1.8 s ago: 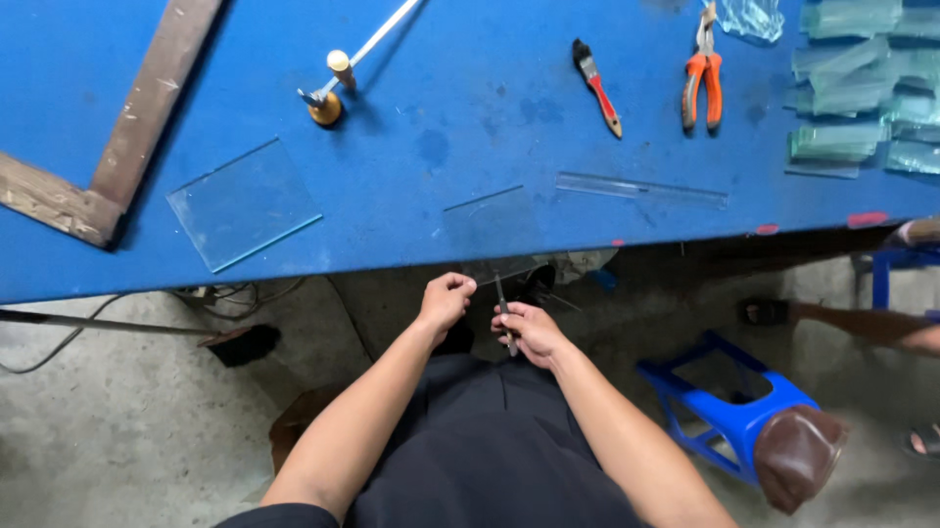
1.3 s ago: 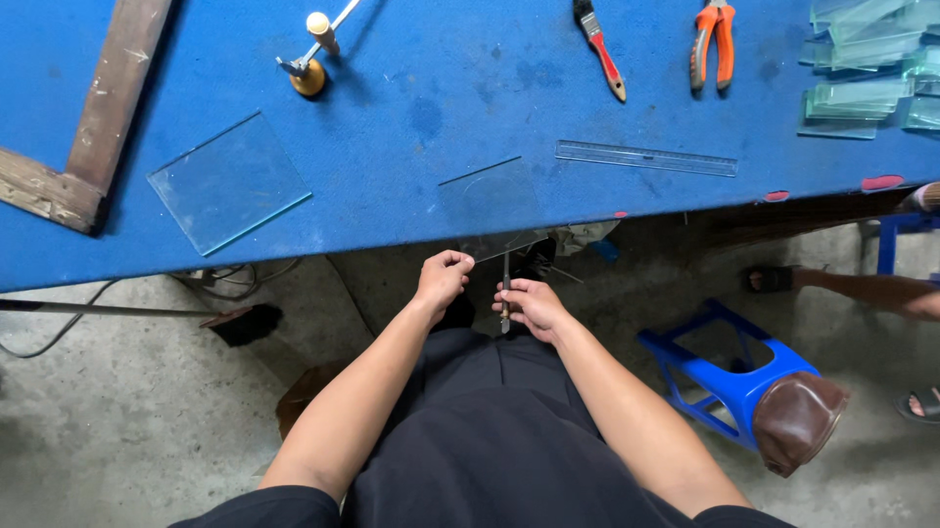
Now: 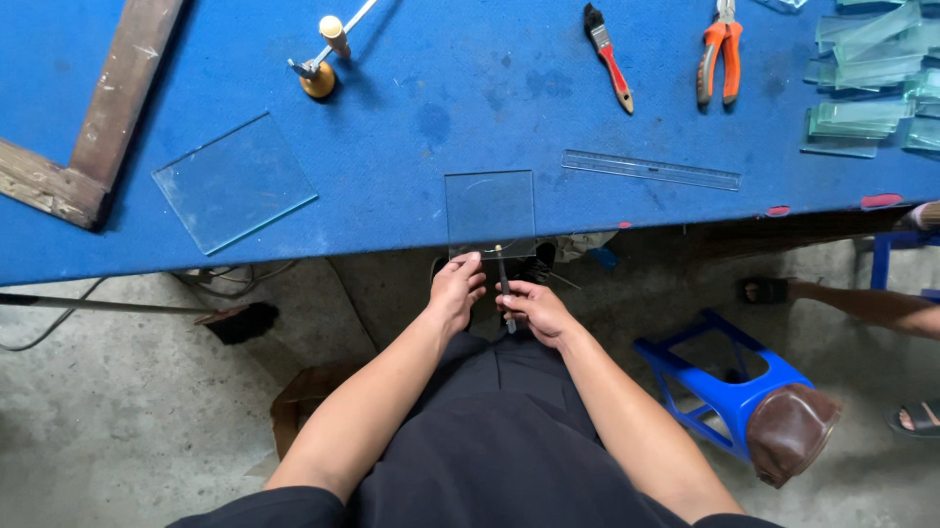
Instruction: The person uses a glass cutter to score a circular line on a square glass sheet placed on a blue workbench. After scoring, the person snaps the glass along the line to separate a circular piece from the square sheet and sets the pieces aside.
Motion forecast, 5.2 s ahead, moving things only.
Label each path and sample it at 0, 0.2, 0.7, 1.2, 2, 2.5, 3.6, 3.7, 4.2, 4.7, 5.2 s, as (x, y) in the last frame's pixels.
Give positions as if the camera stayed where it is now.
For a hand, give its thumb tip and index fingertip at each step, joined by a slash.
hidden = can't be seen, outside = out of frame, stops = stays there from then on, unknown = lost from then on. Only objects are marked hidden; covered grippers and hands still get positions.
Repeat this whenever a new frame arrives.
left hand: (479, 253)/(479, 257) (477, 256)/(477, 257) (460, 254)/(461, 257) (491, 263)/(487, 265) (467, 257)/(466, 259) (488, 274)/(488, 274) (461, 272)/(455, 273) (461, 271)/(454, 273) (466, 268)/(467, 270) (460, 265)/(460, 270) (470, 266)/(472, 265)

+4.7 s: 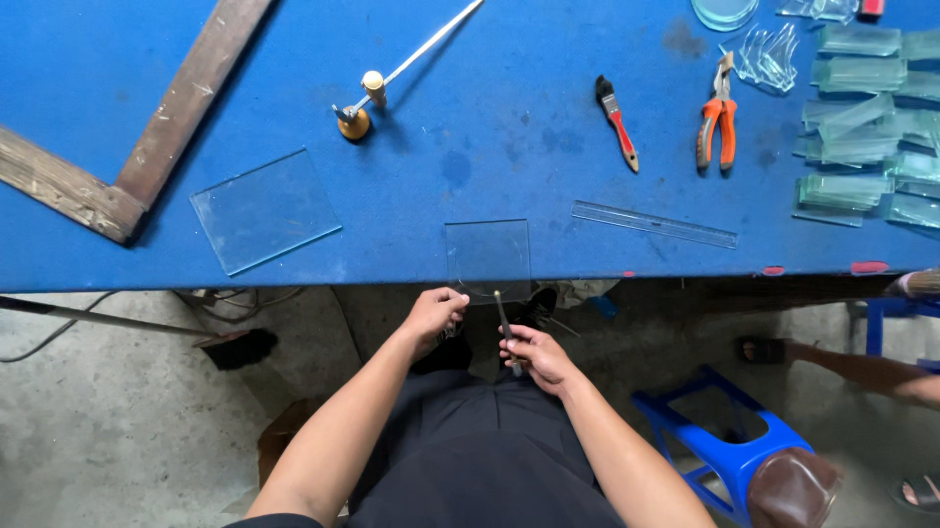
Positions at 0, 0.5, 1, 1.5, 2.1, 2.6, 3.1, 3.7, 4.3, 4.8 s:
left hand: (469, 300)/(468, 305) (478, 301)/(480, 301) (469, 294)/(469, 297) (487, 301)/(488, 302) (475, 303)/(475, 304) (472, 299)/(470, 301) stops

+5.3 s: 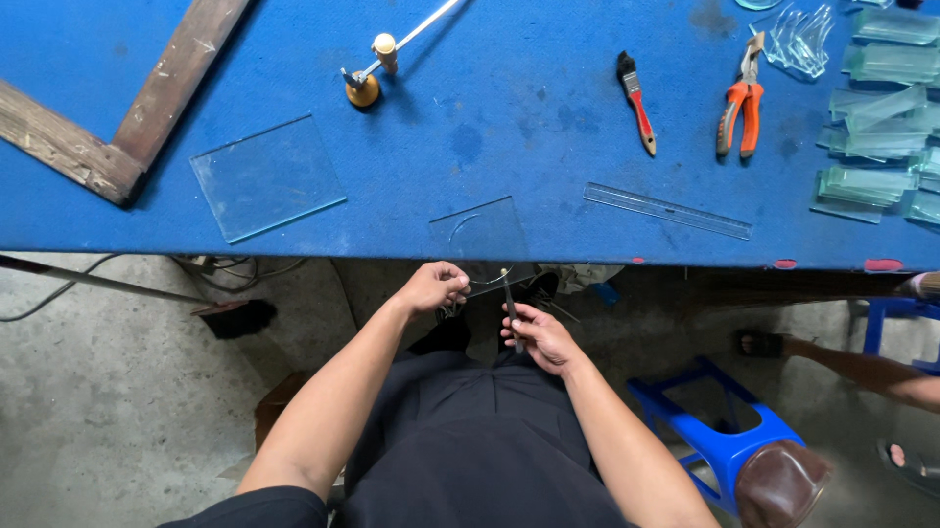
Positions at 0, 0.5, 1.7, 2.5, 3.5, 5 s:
left hand: (467, 280)/(467, 281) (478, 284)/(468, 279) (472, 280)/(471, 280) (466, 276)/(467, 275) (488, 285)/(482, 284) (469, 287)/(466, 285)

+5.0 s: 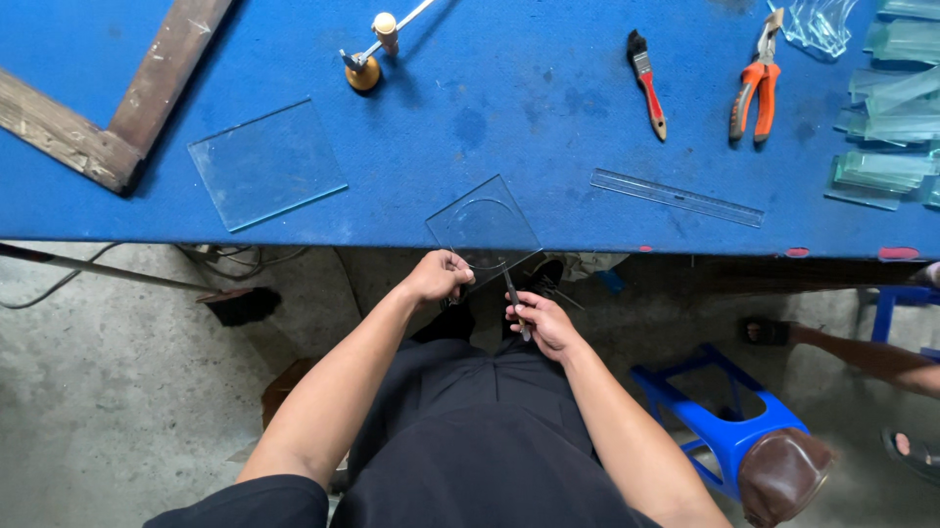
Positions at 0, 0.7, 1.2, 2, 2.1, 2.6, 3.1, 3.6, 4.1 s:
left hand: (472, 275)/(469, 273) (483, 277)/(472, 278) (480, 282)/(481, 284) (460, 278)/(458, 280) (461, 275)/(458, 279) (472, 270)/(474, 268) (468, 265)/(471, 265) (464, 264)/(465, 263) (460, 260)/(461, 261)

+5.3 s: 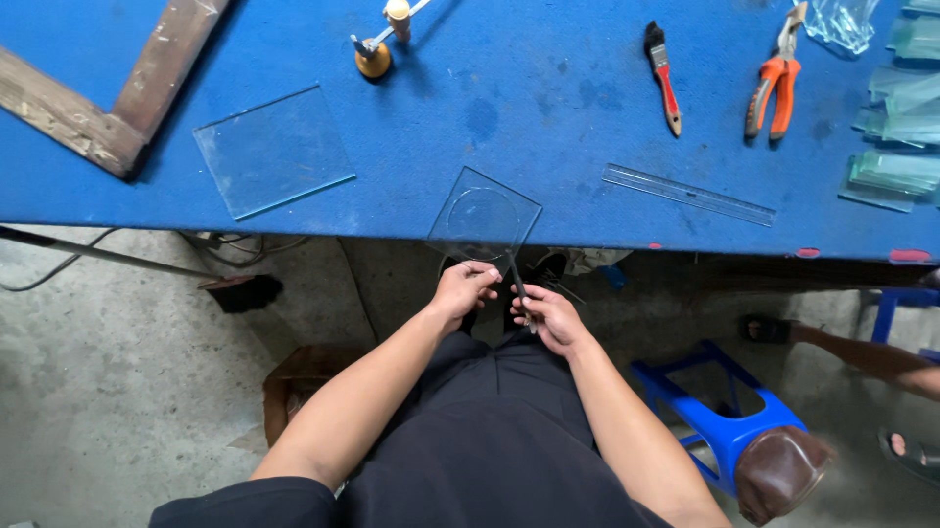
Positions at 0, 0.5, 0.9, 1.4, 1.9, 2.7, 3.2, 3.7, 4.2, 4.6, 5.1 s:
square glass sheet with circular score: (485, 223) (481, 225) (480, 225) (481, 225) (481, 227) (481, 226) (482, 225) (482, 226) (477, 223) (467, 219) (532, 169)
pen-style glass cutter: (521, 292) (519, 294) (520, 292) (517, 292) (508, 300) (519, 292) (514, 293) (510, 299) (530, 305) (635, 211) (694, 145)
left hand: (498, 272)/(495, 270) (484, 275)/(486, 273) (481, 275)/(482, 273) (481, 275)/(482, 273) (481, 275)/(482, 273) (481, 276)/(482, 273) (481, 275)/(482, 273) (483, 275)/(484, 274) (474, 273)/(474, 271) (457, 266)/(455, 265) (501, 198)/(498, 196)
right hand: (520, 301)/(512, 288) (518, 305)/(511, 291) (520, 300)/(511, 287) (516, 302)/(508, 288) (510, 312)/(501, 297) (519, 299)/(511, 286) (515, 302)/(506, 288) (512, 312)/(502, 298) (535, 318)/(526, 303) (635, 231)/(639, 209) (707, 162)/(700, 147)

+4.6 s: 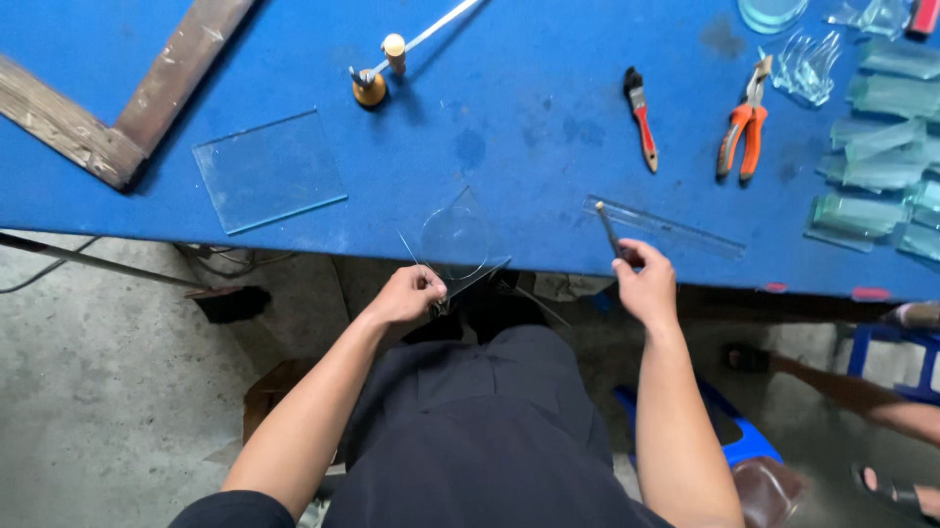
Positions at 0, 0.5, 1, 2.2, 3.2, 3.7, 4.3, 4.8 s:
square glass sheet with circular score: (457, 245) (518, 200) (519, 188) (526, 172) stops
pen-style glass cutter: (615, 243) (671, 184) (672, 191) (655, 174) (603, 210) (535, 250) stops
left hand: (445, 290)/(443, 289) (489, 226)/(487, 224) (494, 213)/(467, 179) (512, 147)/(514, 189) (502, 195)/(516, 121) (497, 217)/(518, 127) (486, 208)/(499, 116) (487, 207)/(501, 122)
right hand: (616, 263)/(620, 242) (684, 200)/(678, 186) (677, 166)/(683, 151) (667, 173)/(666, 169) (575, 194)/(574, 188) (520, 231)/(528, 220) stops

